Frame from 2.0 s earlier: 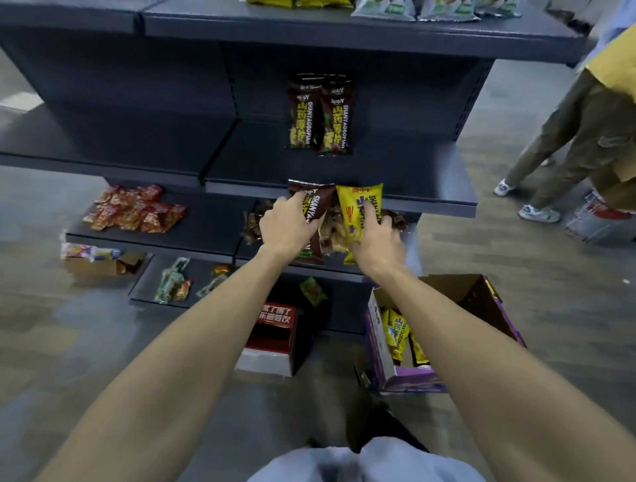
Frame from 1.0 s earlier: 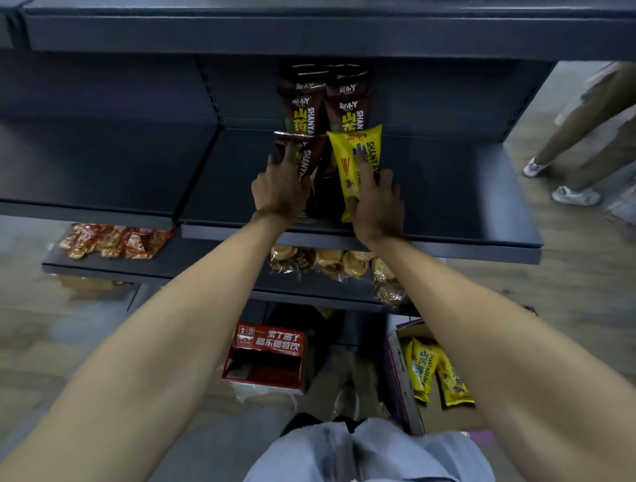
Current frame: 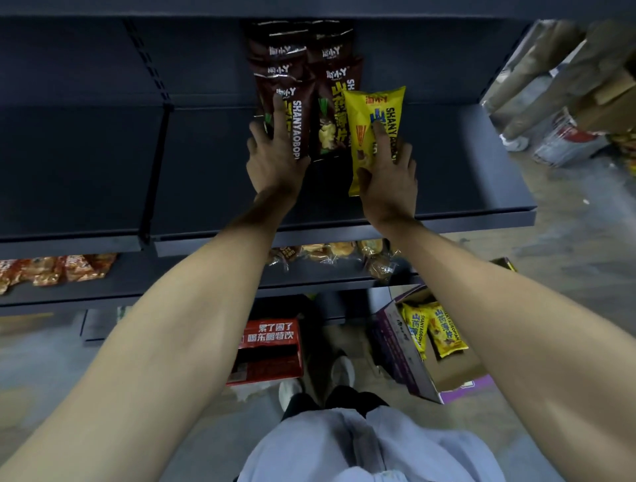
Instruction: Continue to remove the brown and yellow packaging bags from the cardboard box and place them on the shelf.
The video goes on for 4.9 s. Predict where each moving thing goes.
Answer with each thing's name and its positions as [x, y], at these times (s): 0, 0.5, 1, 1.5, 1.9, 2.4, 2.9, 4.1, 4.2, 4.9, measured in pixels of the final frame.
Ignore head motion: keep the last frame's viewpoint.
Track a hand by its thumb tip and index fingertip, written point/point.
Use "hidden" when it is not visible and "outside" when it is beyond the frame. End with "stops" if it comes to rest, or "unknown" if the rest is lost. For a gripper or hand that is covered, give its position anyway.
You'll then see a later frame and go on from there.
yellow snack bag: [375, 137] [377, 153] [369, 169] [388, 176] [422, 154] outside outside outside outside outside
left hand: [308, 159]/[274, 96] [302, 151]/[262, 97] [308, 160]/[266, 104] [328, 199]/[316, 179] [351, 209]/[330, 203] outside outside outside outside outside
right hand: [366, 169]/[380, 122] [369, 184]/[387, 135] [366, 206]/[381, 154] [396, 232]/[417, 172] [432, 236]/[489, 147] unknown

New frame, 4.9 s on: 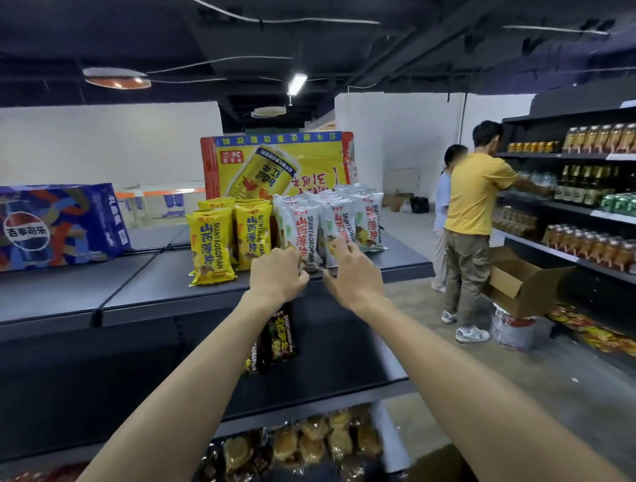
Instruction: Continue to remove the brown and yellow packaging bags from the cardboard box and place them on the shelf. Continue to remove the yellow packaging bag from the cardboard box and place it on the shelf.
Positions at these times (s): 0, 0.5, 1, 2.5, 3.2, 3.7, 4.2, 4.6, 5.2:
left hand: [303, 268]/[295, 264] [397, 348]/[388, 344] [427, 449]/[417, 443] outside outside outside outside outside outside
right hand: [325, 268]/[334, 245] [415, 357]/[420, 356] [443, 452]/[449, 451] outside outside outside outside outside outside

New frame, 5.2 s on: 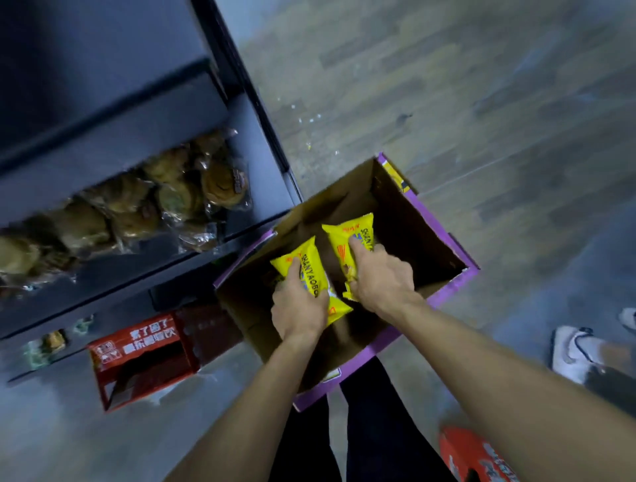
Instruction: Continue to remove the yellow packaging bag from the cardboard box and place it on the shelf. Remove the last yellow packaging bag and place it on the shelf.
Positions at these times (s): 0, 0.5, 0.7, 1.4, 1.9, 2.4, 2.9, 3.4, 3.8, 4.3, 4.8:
yellow snack bag: [309, 279] [244, 306] [156, 345] hidden hidden hidden hidden hidden hidden hidden hidden
yellow snack bag: [353, 250] [280, 319] [136, 397] hidden hidden hidden hidden hidden hidden hidden hidden
left hand: [326, 289]/[296, 254] [236, 366]/[196, 308] outside/[41, 418] unknown
right hand: [353, 271]/[354, 240] [283, 361]/[277, 288] [155, 456]/[117, 369] unknown

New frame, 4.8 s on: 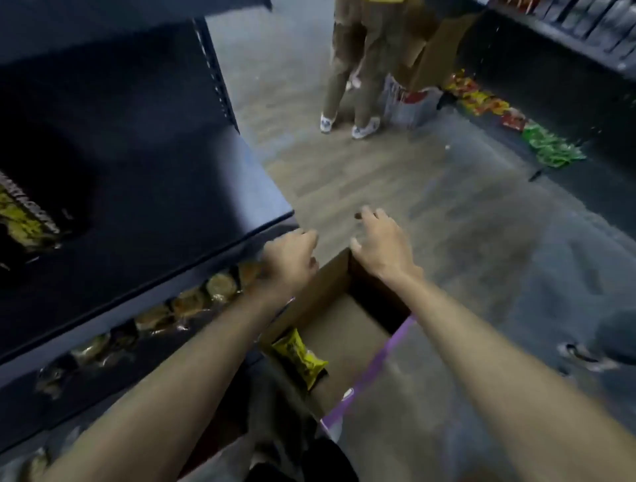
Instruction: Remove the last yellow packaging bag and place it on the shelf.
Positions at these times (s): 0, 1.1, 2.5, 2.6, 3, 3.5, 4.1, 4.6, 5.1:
yellow snack bag: [300, 358] [316, 341] [338, 299] [338, 299] [343, 284] [180, 301] hidden hidden hidden
left hand: [314, 252]/[313, 243] [293, 342]/[294, 340] [305, 317]/[298, 313] [303, 314]/[296, 310] [288, 312]/[279, 310] [63, 384]/[38, 388] unknown
right hand: [352, 237]/[359, 218] [327, 359]/[319, 335] [335, 320]/[345, 286] [336, 320]/[345, 284] [341, 310]/[354, 260] [206, 338]/[187, 258] unknown

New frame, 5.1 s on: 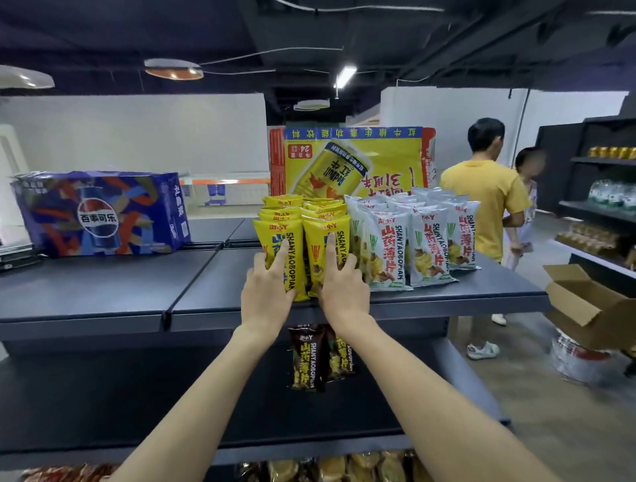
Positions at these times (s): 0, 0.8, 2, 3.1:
left hand: [296, 292]/[284, 240] [297, 297]/[285, 255] [385, 271]/[406, 235] [383, 287]/[399, 256]
right hand: [327, 282]/[336, 233] [317, 284]/[336, 232] [437, 276]/[433, 236] [479, 260]/[468, 239]

